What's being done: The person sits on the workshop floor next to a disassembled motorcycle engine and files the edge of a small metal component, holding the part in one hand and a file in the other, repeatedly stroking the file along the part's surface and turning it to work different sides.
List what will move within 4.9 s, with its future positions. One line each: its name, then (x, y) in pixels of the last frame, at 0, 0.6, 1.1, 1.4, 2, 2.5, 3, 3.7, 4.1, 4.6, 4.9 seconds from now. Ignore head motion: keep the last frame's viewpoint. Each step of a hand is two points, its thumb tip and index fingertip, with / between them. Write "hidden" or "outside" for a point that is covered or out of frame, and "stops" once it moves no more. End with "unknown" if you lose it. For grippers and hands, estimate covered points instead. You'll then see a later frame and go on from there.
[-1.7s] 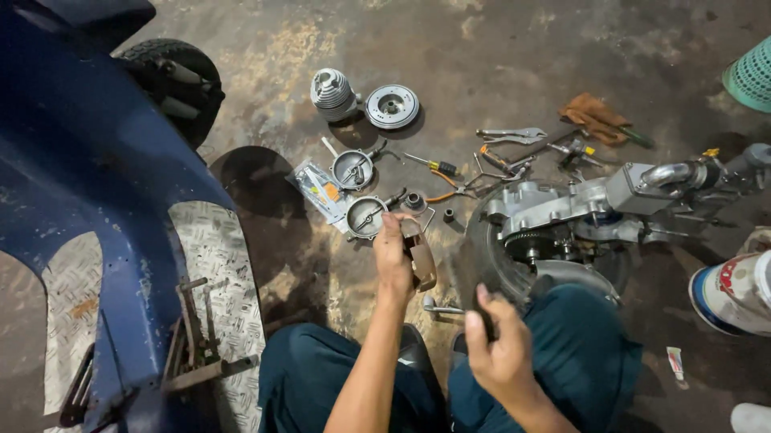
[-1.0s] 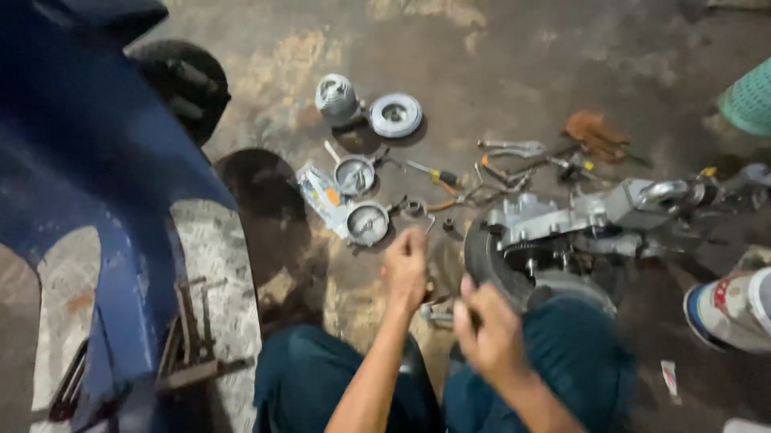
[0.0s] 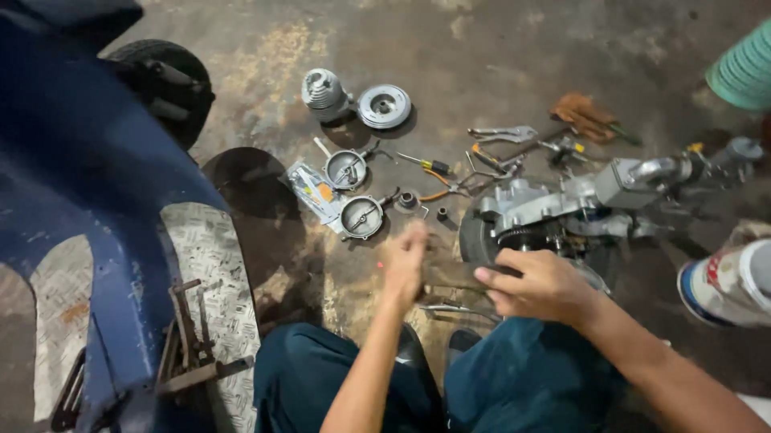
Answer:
round brown metal clutch part: (425, 267) (439, 263) (440, 263) (441, 260) (422, 255) (416, 257) (417, 255) (419, 264) stops
flat metal file: (467, 277) (450, 284) (451, 282) (449, 279) (459, 271) (496, 231) (489, 245) (476, 253) (472, 260) (469, 269) (471, 261)
left hand: (423, 227)/(433, 239) (433, 224)/(444, 253) (435, 229)/(446, 250) (430, 229)/(450, 245) (413, 219)/(427, 245) (392, 209)/(424, 229) (391, 211)/(416, 225) (394, 222)/(415, 244) (401, 230)/(414, 247) (405, 231)/(421, 246) (405, 233)/(421, 245)
right hand: (495, 292)/(481, 277) (472, 294)/(460, 280) (471, 296)/(458, 283) (473, 290)/(460, 277) (483, 287)/(470, 272) (493, 256)/(503, 214) (505, 244)/(495, 232) (485, 215)/(492, 235) (484, 224)/(486, 241) (485, 229)/(485, 246) (478, 232)/(478, 253)

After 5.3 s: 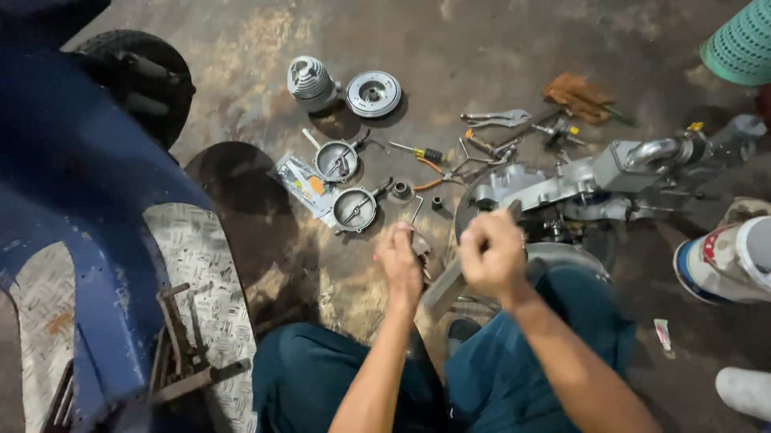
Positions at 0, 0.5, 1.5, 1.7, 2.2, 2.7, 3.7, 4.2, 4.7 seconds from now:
round brown metal clutch part: (424, 259) (421, 263) (422, 257) (421, 256) (408, 251) (391, 233) stops
flat metal file: (458, 272) (470, 254) (453, 270) (448, 280) (442, 255) (429, 218) (424, 238) (422, 250) (430, 236)
left hand: (403, 226)/(417, 238) (399, 225)/(419, 241) (403, 225)/(414, 235) (400, 223)/(413, 236) (394, 218)/(408, 235) (374, 196)/(387, 213) (379, 199)/(392, 214) stops
right hand: (469, 229)/(469, 248) (484, 219)/(495, 238) (463, 231)/(466, 248) (453, 237)/(460, 254) (457, 210)/(460, 227) (447, 178)/(452, 198) (439, 196)/(441, 214) (433, 209)/(444, 231) (450, 192)/(454, 208)

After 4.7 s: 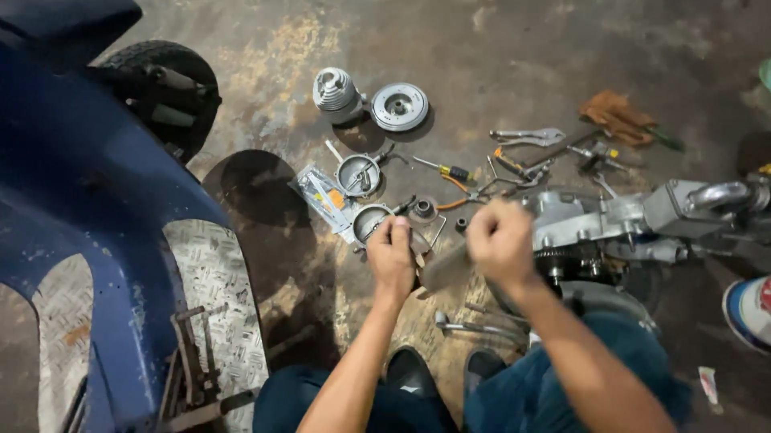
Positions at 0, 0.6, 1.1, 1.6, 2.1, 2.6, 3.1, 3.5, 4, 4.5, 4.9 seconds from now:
round brown metal clutch part: (418, 259) (420, 259) (416, 263) (403, 260) (408, 257) (425, 242) (419, 244) (408, 247) (408, 257) stops
flat metal file: (455, 262) (444, 279) (463, 253) (479, 238) (473, 246) (478, 244) (456, 251) (436, 284) (467, 249) (437, 268) (435, 282)
left hand: (402, 223)/(412, 237) (406, 225)/(414, 238) (403, 226)/(411, 238) (394, 213)/(414, 232) (386, 213)/(406, 228) (423, 231)/(418, 212) (415, 211)/(410, 230) (386, 201)/(396, 208) (385, 213)/(396, 228) (393, 224)/(402, 236) (394, 223)/(403, 237)
right hand: (480, 216)/(483, 235) (452, 234)/(465, 252) (483, 211)/(489, 230) (499, 202)/(506, 223) (486, 207)/(499, 229) (457, 220)/(465, 234) (437, 228)/(435, 240) (428, 249)/(444, 260) (481, 207)/(496, 227) (455, 224)/(459, 243) (445, 238)/(456, 255)

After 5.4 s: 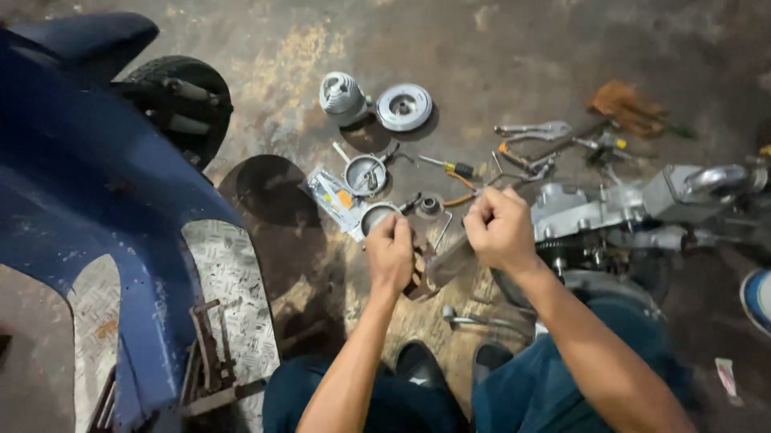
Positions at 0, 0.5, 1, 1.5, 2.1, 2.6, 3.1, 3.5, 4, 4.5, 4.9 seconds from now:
round brown metal clutch part: (419, 265) (426, 254) (424, 257) (411, 255) (420, 251) (425, 262) (428, 256) (432, 255) (431, 267) (426, 260) (426, 266)
flat metal file: (458, 256) (441, 279) (445, 271) (464, 257) (442, 271) (459, 264) (452, 271) (448, 277) (465, 253) (455, 266) (460, 260)
left hand: (401, 222)/(412, 238) (413, 220)/(421, 232) (414, 222)/(419, 239) (388, 213)/(401, 226) (407, 218)/(415, 232) (412, 223)/(421, 239) (416, 222)/(422, 237) (419, 222)/(427, 237) (420, 227)/(424, 241) (410, 224)/(422, 238) (411, 226)/(423, 240)
right hand: (472, 209)/(489, 227) (450, 228)/(461, 246) (464, 222)/(474, 239) (477, 214)/(485, 232) (460, 218)/(468, 240) (473, 214)/(481, 235) (471, 220)/(482, 242) (461, 230)/(474, 245) (480, 212)/(492, 223) (476, 206)/(480, 233) (479, 210)/(489, 227)

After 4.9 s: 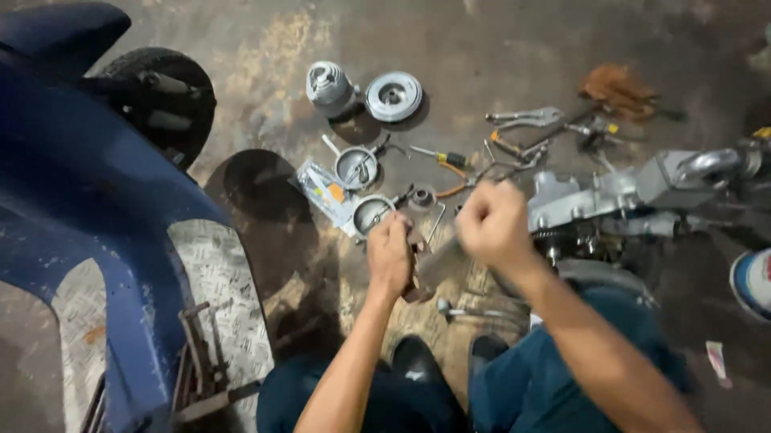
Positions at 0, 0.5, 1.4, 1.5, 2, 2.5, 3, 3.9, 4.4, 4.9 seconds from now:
round brown metal clutch part: (417, 261) (417, 249) (416, 255) (419, 266) (419, 263) (412, 256) (421, 244) (408, 230) (403, 219) (408, 237)
flat metal file: (451, 255) (434, 284) (438, 278) (446, 246) (446, 250) (483, 220) (491, 209) (453, 255) (425, 282) (471, 225)
left hand: (401, 221)/(414, 234) (400, 216)/(414, 235) (401, 215)/(410, 230) (406, 222)/(412, 237) (405, 218)/(413, 233) (400, 211)/(413, 227) (398, 215)/(409, 209) (402, 202)/(393, 195) (382, 192)/(388, 186) (382, 194)/(404, 215)
right hand: (469, 205)/(480, 222) (441, 232)/(458, 250) (453, 225)/(469, 243) (461, 197)/(479, 218) (462, 201)/(478, 220) (494, 183)/(500, 205) (496, 182)/(500, 201) (436, 225)/(432, 215) (414, 246)/(431, 228) (480, 187)/(487, 203)

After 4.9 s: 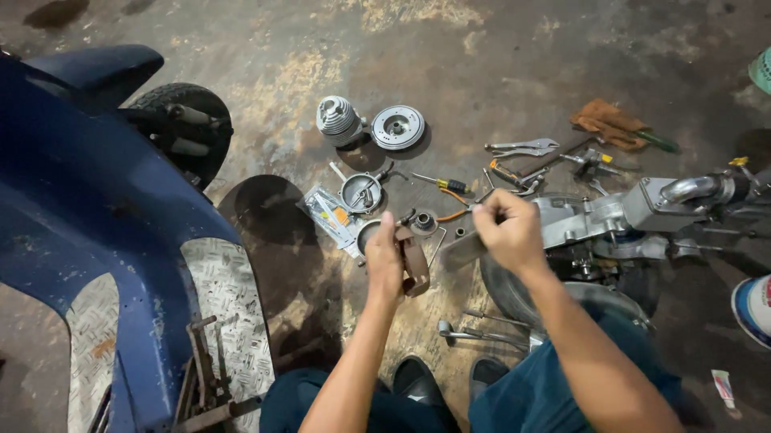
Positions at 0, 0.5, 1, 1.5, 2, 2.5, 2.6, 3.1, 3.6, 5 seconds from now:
round brown metal clutch part: (411, 260) (419, 265) (422, 267) (418, 272) (423, 267) (420, 266) (418, 272) (418, 265) (420, 276) (422, 273)
flat metal file: (470, 248) (446, 274) (438, 286) (456, 257) (448, 266) (447, 268) (452, 261) (438, 282) (450, 270) (462, 253)
left hand: (386, 219)/(407, 238) (406, 226)/(414, 245) (411, 229)/(417, 247) (404, 231)/(412, 248) stops
right hand: (478, 212)/(485, 227) (461, 235)/(468, 251) (450, 241)/(461, 254) (470, 222)/(484, 234) (464, 220)/(468, 241) (461, 229)/(466, 244) (468, 222)/(476, 235) (451, 242)/(462, 255) (465, 227)/(472, 244) (475, 221)/(488, 235)

